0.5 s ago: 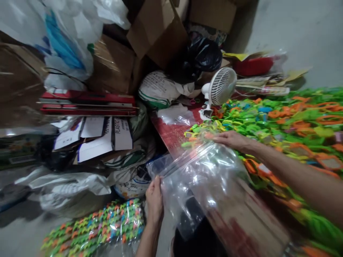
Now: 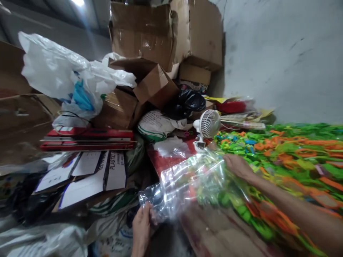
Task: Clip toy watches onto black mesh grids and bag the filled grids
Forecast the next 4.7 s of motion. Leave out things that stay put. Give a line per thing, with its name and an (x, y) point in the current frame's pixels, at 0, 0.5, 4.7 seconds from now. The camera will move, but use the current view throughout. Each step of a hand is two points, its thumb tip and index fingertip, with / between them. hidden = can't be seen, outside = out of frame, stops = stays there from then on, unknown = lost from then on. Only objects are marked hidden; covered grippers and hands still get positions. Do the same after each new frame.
large clear plastic bag: (196, 182) (238, 155) (170, 162)
small clear plastic piece: (150, 198) (154, 138) hidden
left hand: (151, 202)/(153, 210) (154, 152)/(154, 154) (157, 172)/(157, 177)
right hand: (225, 157)/(225, 165) (271, 136)/(268, 142) unknown

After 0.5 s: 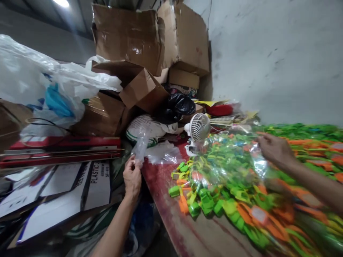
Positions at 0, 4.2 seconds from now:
large clear plastic bag: (228, 158) (161, 169)
left hand: (141, 160)/(142, 162) (146, 181)/(146, 187)

